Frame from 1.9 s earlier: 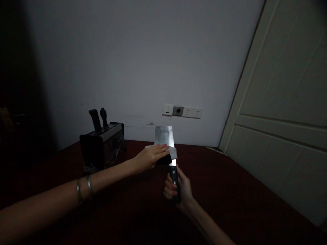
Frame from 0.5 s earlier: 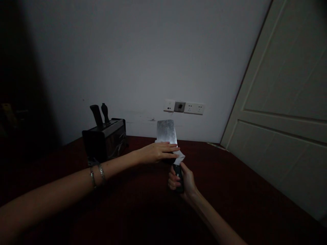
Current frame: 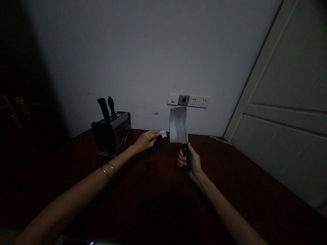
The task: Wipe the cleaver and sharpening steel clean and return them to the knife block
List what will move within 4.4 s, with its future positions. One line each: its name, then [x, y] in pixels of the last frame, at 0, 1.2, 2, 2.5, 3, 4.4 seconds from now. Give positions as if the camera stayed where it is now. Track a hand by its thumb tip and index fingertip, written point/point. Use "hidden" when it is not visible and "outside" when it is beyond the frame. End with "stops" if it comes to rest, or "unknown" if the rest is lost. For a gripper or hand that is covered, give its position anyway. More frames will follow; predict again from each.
steel cleaver with black handle: [181, 135] [173, 127] [172, 131] [174, 129] [167, 133] [166, 130]
black and white cleaning cloth: [159, 137] [154, 163] [154, 163] [154, 163] [154, 163] [158, 137]
left hand: [158, 140]/[163, 135] [169, 142]/[172, 152] [167, 138]/[171, 142] [165, 139]/[169, 151] [158, 141]/[164, 153] [157, 143]/[163, 155]
right hand: [188, 143]/[185, 157] [173, 138]/[164, 143] [172, 138]/[163, 141] [167, 144]/[164, 144] [163, 147]/[160, 146] [161, 141]/[155, 142]

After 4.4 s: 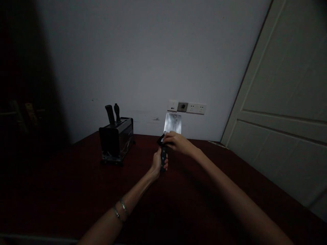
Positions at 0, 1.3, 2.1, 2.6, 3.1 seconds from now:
steel cleaver with black handle: [170, 134] [170, 135] [167, 131] [164, 124] [165, 132]
black and white cleaning cloth: [163, 140] [170, 141] [174, 170] [182, 165] [182, 165]
left hand: [161, 146]/[167, 157] [160, 145]/[166, 156] [161, 141]/[166, 146] [161, 128]/[164, 133] [167, 132]/[169, 136]
right hand: [165, 144]/[160, 145] [174, 146]/[168, 145] [173, 175]/[170, 170] [181, 149]/[177, 138] [167, 139]/[161, 132]

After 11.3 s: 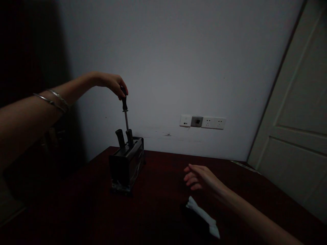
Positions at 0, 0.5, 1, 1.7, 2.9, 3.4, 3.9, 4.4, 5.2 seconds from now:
black and white cleaning cloth: [200, 218] [200, 218] hidden hidden [198, 213] [187, 199] [178, 187] [176, 186] [191, 181]
sharpening steel with black handle: [126, 118] [142, 102] [180, 162] [187, 171] [199, 173] [200, 175] [200, 177] [199, 177] [193, 178]
left hand: [125, 98]/[128, 95] [136, 71]/[136, 69] [173, 150]/[173, 145] [182, 174]/[182, 166] [193, 234]/[200, 223] [184, 196]/[184, 197] [176, 183]/[177, 182] [179, 195]/[182, 189] [186, 189]/[193, 183]
right hand: [188, 164]/[185, 171] [185, 159]/[180, 166] [183, 166]/[166, 170] [187, 166]/[182, 167] [200, 174]/[193, 179] [201, 180]/[195, 185] [202, 182]/[195, 188] [201, 184]/[195, 189] [197, 187]/[190, 193]

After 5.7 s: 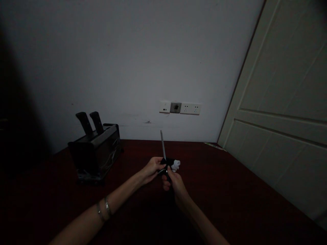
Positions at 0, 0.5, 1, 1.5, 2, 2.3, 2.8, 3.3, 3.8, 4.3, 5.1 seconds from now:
black and white cleaning cloth: [169, 165] [171, 158] [158, 136] [153, 143] [166, 168] [166, 169] [165, 158] [154, 139] [145, 143] [148, 158] [166, 170]
sharpening steel with black handle: [165, 158] [167, 154] [161, 162] [160, 161] [161, 161] [161, 161] [162, 162] [158, 166] [155, 165] [158, 167] [162, 163]
left hand: [169, 167]/[171, 164] [171, 156]/[171, 155] [157, 137]/[158, 135] [151, 142]/[152, 140] [164, 172]/[166, 167] [166, 171]/[166, 168] [164, 157]/[163, 154] [153, 136]/[153, 136] [145, 141]/[146, 140] [147, 154]/[148, 153] [163, 171]/[167, 169]
right hand: [167, 166]/[164, 175] [168, 166]/[165, 174] [162, 168]/[160, 178] [163, 168]/[158, 177] [164, 169]/[161, 179] [165, 170]/[162, 182] [163, 169]/[161, 180] [159, 172]/[157, 184] [155, 177]/[155, 184] [165, 169]/[159, 182] [163, 174]/[166, 178]

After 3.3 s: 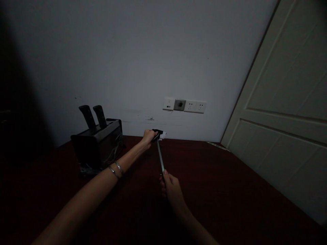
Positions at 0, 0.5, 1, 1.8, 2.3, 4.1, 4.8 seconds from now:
black and white cleaning cloth: [158, 135] [148, 140] [151, 154] [170, 167] [171, 162] [173, 156] [151, 120]
sharpening steel with black handle: [161, 163] [158, 162] [162, 164] [165, 160] [166, 158] [169, 155] [166, 158]
left hand: [157, 132]/[156, 132] [148, 138]/[149, 136] [150, 150]/[151, 150] [167, 169]/[171, 166] [171, 160]/[169, 157] [172, 153]/[172, 151] [152, 117]/[151, 116]
right hand: [163, 169]/[161, 181] [158, 174]/[158, 181] [169, 167]/[162, 179] [167, 172]/[169, 175] [168, 171]/[169, 176] [170, 167]/[172, 174] [166, 171]/[167, 176]

